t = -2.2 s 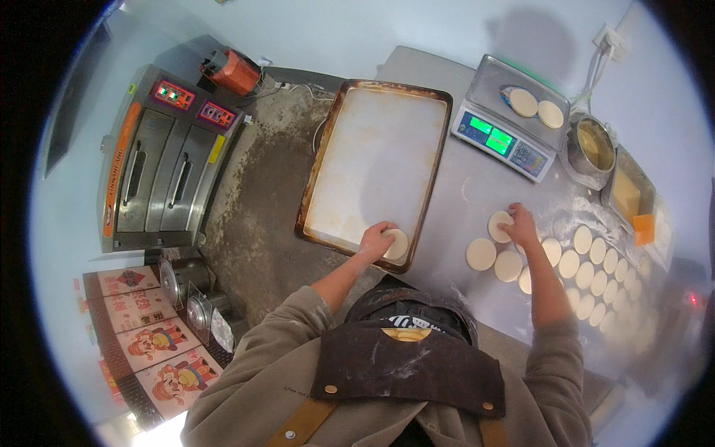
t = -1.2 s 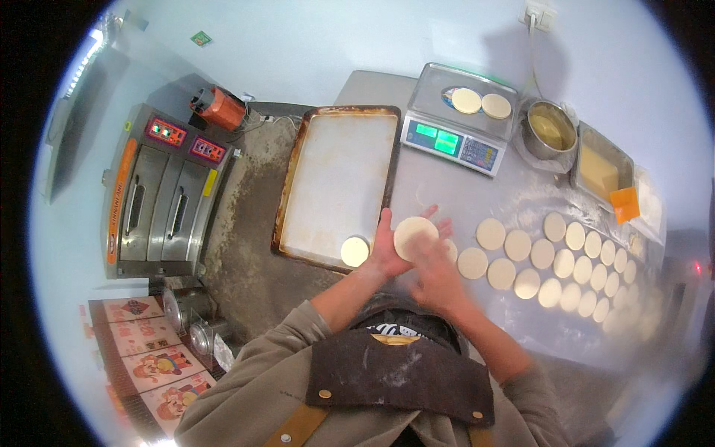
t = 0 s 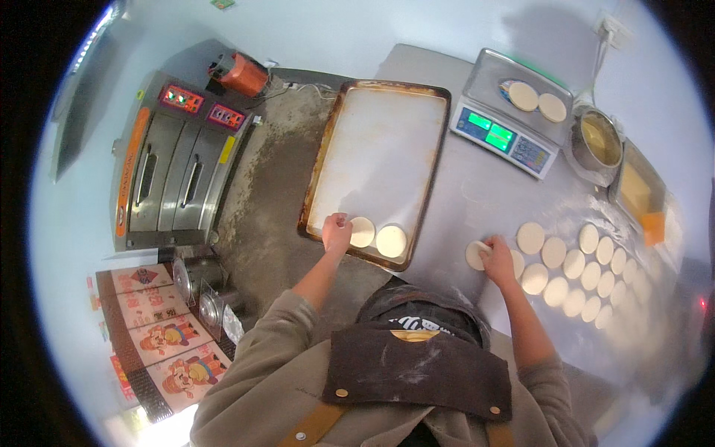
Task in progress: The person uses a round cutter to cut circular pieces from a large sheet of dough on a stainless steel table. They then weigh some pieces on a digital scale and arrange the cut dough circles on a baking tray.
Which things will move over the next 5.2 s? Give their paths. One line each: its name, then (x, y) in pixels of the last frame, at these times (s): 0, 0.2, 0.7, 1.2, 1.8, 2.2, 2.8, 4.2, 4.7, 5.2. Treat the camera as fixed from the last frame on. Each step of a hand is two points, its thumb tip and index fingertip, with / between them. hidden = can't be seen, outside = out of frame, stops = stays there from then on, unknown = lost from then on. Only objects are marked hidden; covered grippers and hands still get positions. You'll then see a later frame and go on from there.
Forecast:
round dough piece: (478, 256) (474, 254) (452, 236) (422, 231) (328, 222) (330, 224) (324, 219) stops
round dough piece: (531, 238) (531, 238) (531, 238) (531, 238) (532, 239) (535, 241) (517, 245) (498, 226) (399, 209) (400, 207)
left hand: (350, 222)/(346, 216) (396, 236)/(395, 227) (430, 203)/(477, 218) (399, 205)/(436, 204) (322, 212)/(322, 208) (324, 221)/(319, 215) (482, 243)/(481, 247) (481, 195)/(492, 200) (395, 201)/(396, 195) (395, 203)/(391, 190)
right hand: (481, 254)/(488, 244) (477, 255)/(483, 246) (436, 283)/(435, 257) (414, 252)/(422, 225) (534, 244)/(547, 230) (535, 241)/(548, 228) (519, 253)/(523, 248) (510, 243)/(517, 220) (502, 261)/(513, 244) (505, 266)/(512, 257)

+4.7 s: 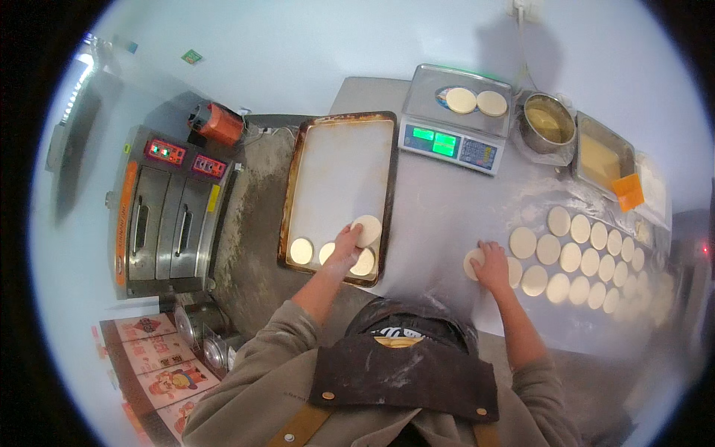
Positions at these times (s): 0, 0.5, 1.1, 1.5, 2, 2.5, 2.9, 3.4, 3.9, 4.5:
round dough piece: (475, 265) (477, 267) (456, 260) (386, 241) (339, 227) stops
left hand: (361, 223)/(362, 218) (363, 226)/(359, 214) (407, 237)/(433, 239) (358, 224)/(393, 222) (322, 215)/(339, 215) (331, 217)/(332, 215) (328, 224)/(329, 219) (327, 230)/(321, 220) (341, 236)/(332, 222) (361, 242)/(351, 224)
right hand: (473, 262)/(481, 244) (478, 266)/(483, 257) (465, 260)/(463, 251) (515, 275)/(526, 268) (523, 279)/(517, 279) (522, 276)/(513, 271) (522, 277)/(522, 279) (513, 264)/(522, 262) (493, 276)/(493, 267) (508, 274)/(503, 270)

